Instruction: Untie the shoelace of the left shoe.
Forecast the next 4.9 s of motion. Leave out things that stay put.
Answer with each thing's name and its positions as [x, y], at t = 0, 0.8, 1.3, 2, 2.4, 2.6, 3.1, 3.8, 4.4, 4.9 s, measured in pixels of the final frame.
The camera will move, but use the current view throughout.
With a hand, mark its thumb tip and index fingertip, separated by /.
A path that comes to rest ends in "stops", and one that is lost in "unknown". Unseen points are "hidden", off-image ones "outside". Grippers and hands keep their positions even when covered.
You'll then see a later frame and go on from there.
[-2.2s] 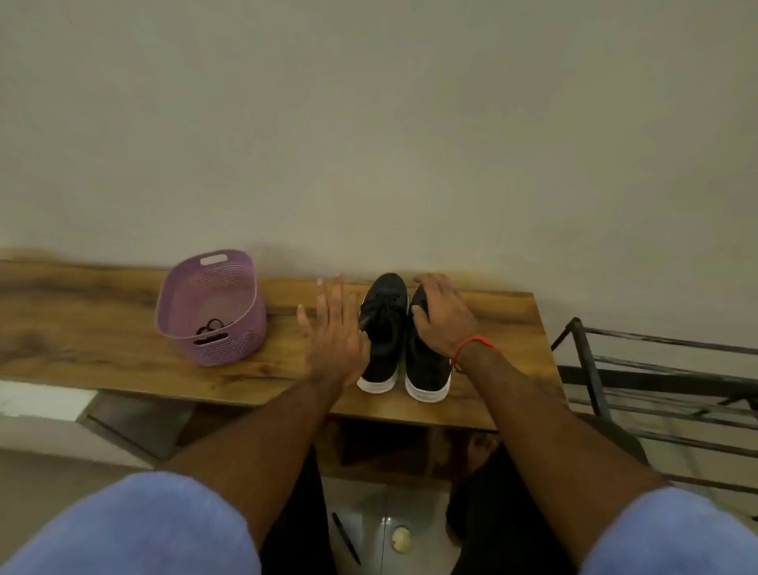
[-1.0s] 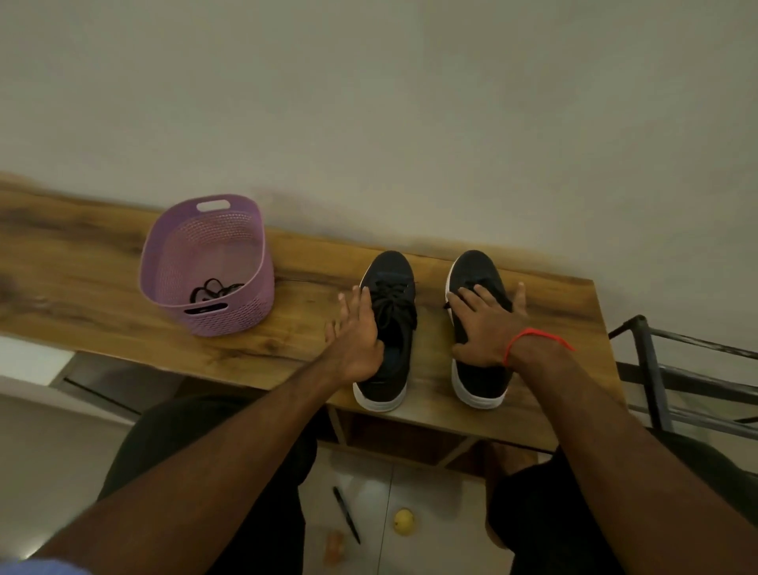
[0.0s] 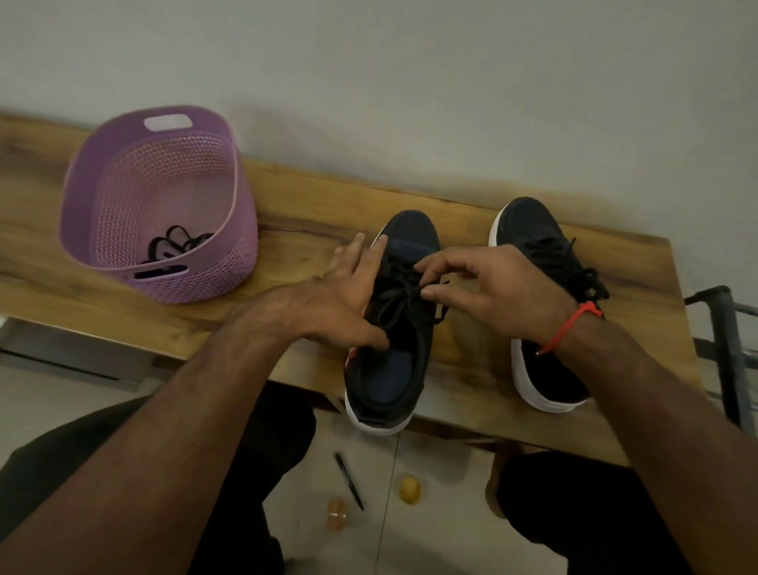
black sneaker with white sole: [394, 321] [396, 323] [416, 333] [426, 333] [403, 341] stops
black shoelace: [405, 292] [415, 300] [440, 298] [428, 309] [423, 322] [423, 322] [419, 314] [416, 317] [418, 314] [411, 308]
left hand: [385, 346]/[381, 232] [403, 277]/[423, 254] [400, 310]/[423, 274] [426, 345]/[423, 256] [397, 365]/[411, 256] [395, 371]/[414, 260] [386, 374]/[403, 248] [385, 382]/[399, 253] [404, 378]/[399, 242] [408, 312]/[414, 297]
right hand: [425, 291]/[424, 286] [439, 285]/[442, 280] [493, 223]/[500, 218] [447, 305]/[431, 300] [443, 306]/[441, 306] [447, 305]/[447, 302] [455, 285]/[449, 256] [444, 319]/[442, 315] [428, 323]/[428, 301] [408, 321]/[414, 313]

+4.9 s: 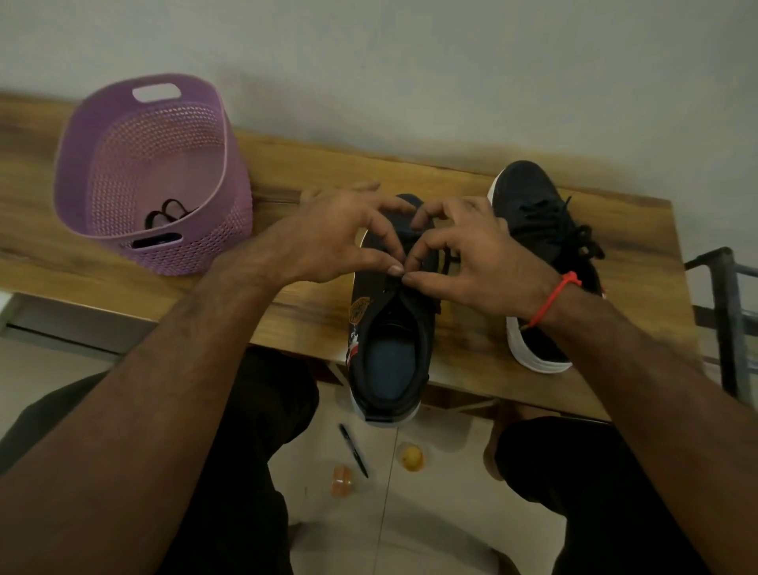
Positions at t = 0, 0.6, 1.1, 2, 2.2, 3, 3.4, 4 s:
black sneaker with white sole: [393, 308] [393, 308] [409, 290] [427, 308] [414, 304] [414, 293] [414, 293] [399, 299]
black shoelace: [402, 268] [409, 271] [423, 248] [430, 244] [428, 246] [420, 245] [414, 252] [404, 256]
left hand: [400, 274]/[406, 260] [403, 287]/[410, 277] [416, 250]/[419, 241] [428, 219]/[429, 258] [411, 203]/[434, 226] [398, 219]/[342, 164] [399, 284]/[382, 169] [414, 268]/[407, 257]
right hand: [400, 282]/[406, 274] [411, 287]/[414, 280] [425, 255]/[429, 248] [430, 227]/[420, 253] [433, 235]/[437, 254] [468, 203]/[487, 155] [431, 296]/[413, 238] [405, 267]/[404, 260]

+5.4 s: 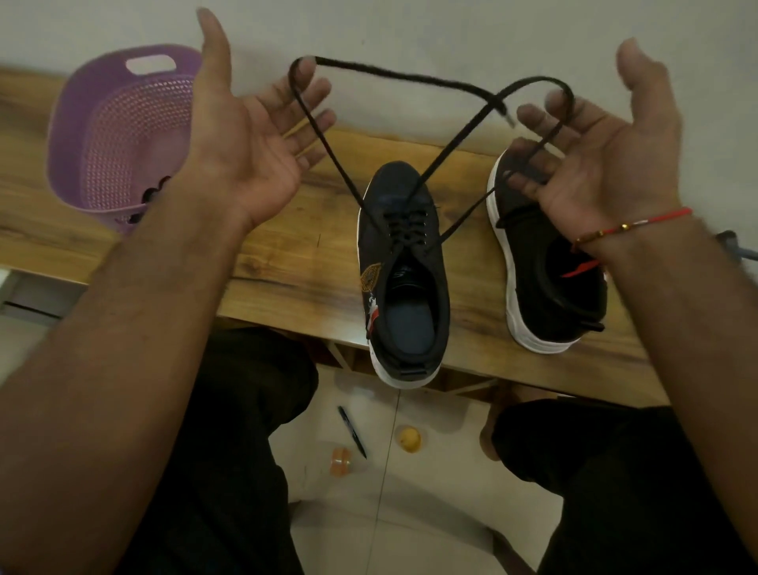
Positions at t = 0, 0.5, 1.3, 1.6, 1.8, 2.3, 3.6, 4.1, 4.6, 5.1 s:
black sneaker with white sole: [403, 274] [403, 275] [406, 273] [404, 269] [408, 262] [405, 259] [405, 259] [409, 260] stops
black shoelace: [426, 148] [409, 225] [404, 227] [406, 222] [417, 220] [416, 215] [390, 203] [403, 211] [426, 217] [417, 214]
left hand: [215, 31]/[325, 84] [409, 231]/[413, 219] [372, 259]/[390, 162] [383, 252]/[414, 192] [416, 245]/[410, 222] [403, 226]/[398, 212] [353, 155]/[336, 143] [394, 183]/[382, 177] [415, 228]/[411, 212] [399, 209]/[401, 193]
right hand: [620, 57]/[540, 108] [406, 242]/[417, 228] [437, 241]/[430, 211] [423, 245]/[431, 240] [417, 231]/[426, 228] [429, 222]/[438, 227] [441, 217]/[443, 225] [443, 218]/[444, 223] [437, 218]/[443, 230] [435, 219]/[443, 227]

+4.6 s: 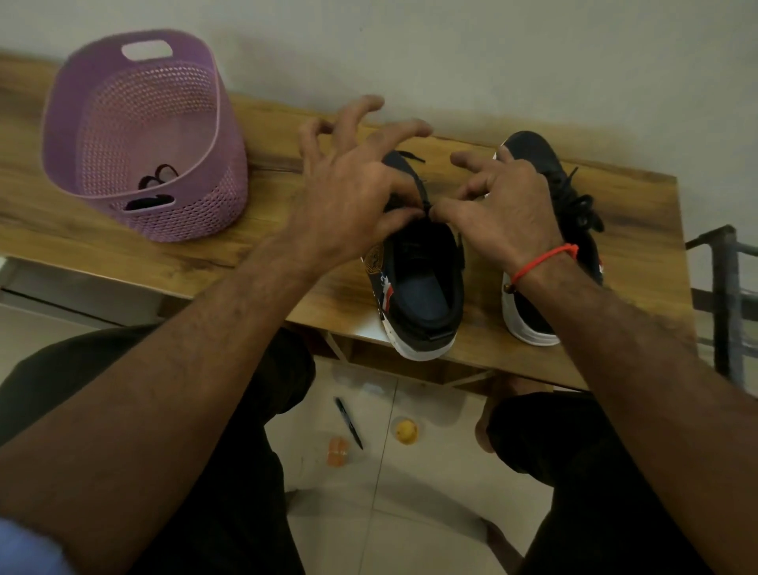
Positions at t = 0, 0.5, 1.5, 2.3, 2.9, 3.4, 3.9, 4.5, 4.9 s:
black sneaker with white sole: [411, 254] [407, 254] [410, 255] [401, 264] stops
black shoelace: [422, 207] [413, 204] [402, 214] [401, 217] [406, 223] [402, 223] [397, 227] [420, 216] [422, 220]
left hand: [411, 218]/[407, 202] [395, 198]/[398, 183] [398, 246]/[363, 139] [384, 257]/[383, 186] [377, 258]/[359, 137] [378, 257]/[358, 143] [380, 256]/[377, 197] [375, 252]/[373, 237] [381, 253]/[374, 242]
right hand: [432, 208]/[439, 220] [431, 209]/[439, 217] [421, 230]/[410, 219] [404, 227]/[404, 213] [409, 228]/[419, 228] [405, 228]/[415, 226] [392, 242]/[406, 235] [443, 184]/[450, 173] [435, 190]/[443, 188]

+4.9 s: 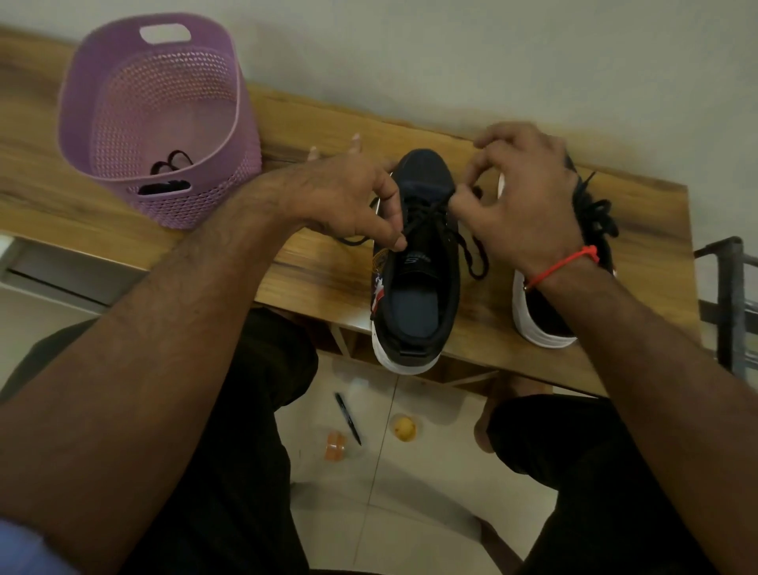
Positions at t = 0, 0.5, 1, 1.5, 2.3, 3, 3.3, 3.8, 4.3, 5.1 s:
black shoelace: [441, 217] [437, 215] [425, 217] [440, 216] [423, 211] [415, 205] [425, 203] [383, 187] [431, 216] [416, 212]
left hand: [397, 249]/[392, 237] [396, 246]/[390, 236] [393, 243]/[389, 233] [444, 235]/[437, 209] [404, 195]/[400, 188] [400, 179]/[391, 178] [418, 199]/[414, 183] [342, 132]/[330, 121] [429, 229]/[427, 216] [401, 220]/[387, 208]
right hand: [456, 188]/[462, 186] [456, 180]/[464, 185] [425, 226]/[452, 214] [444, 214]/[441, 219] [444, 225]/[452, 233] [441, 222]/[454, 229] [443, 222]/[455, 226] [442, 221]/[455, 229] [439, 223]/[453, 229] [439, 220]/[420, 204]

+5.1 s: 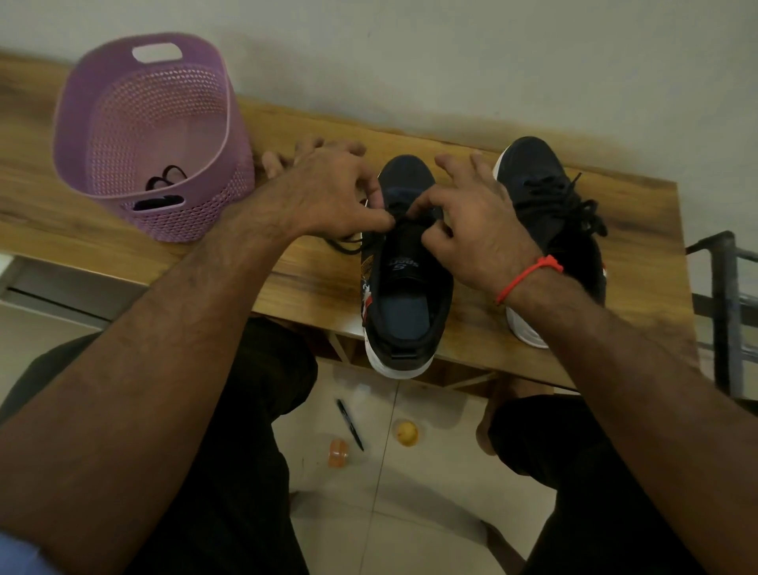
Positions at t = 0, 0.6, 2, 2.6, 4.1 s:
left hand: [392, 227]/[378, 215] [386, 231]/[380, 232] [386, 228]/[376, 230] [388, 227]/[378, 236] [386, 231]/[400, 177]
right hand: [429, 225]/[410, 211] [446, 187]/[457, 192] [406, 229]/[417, 208] [402, 233]/[415, 224] [436, 227]/[449, 227]

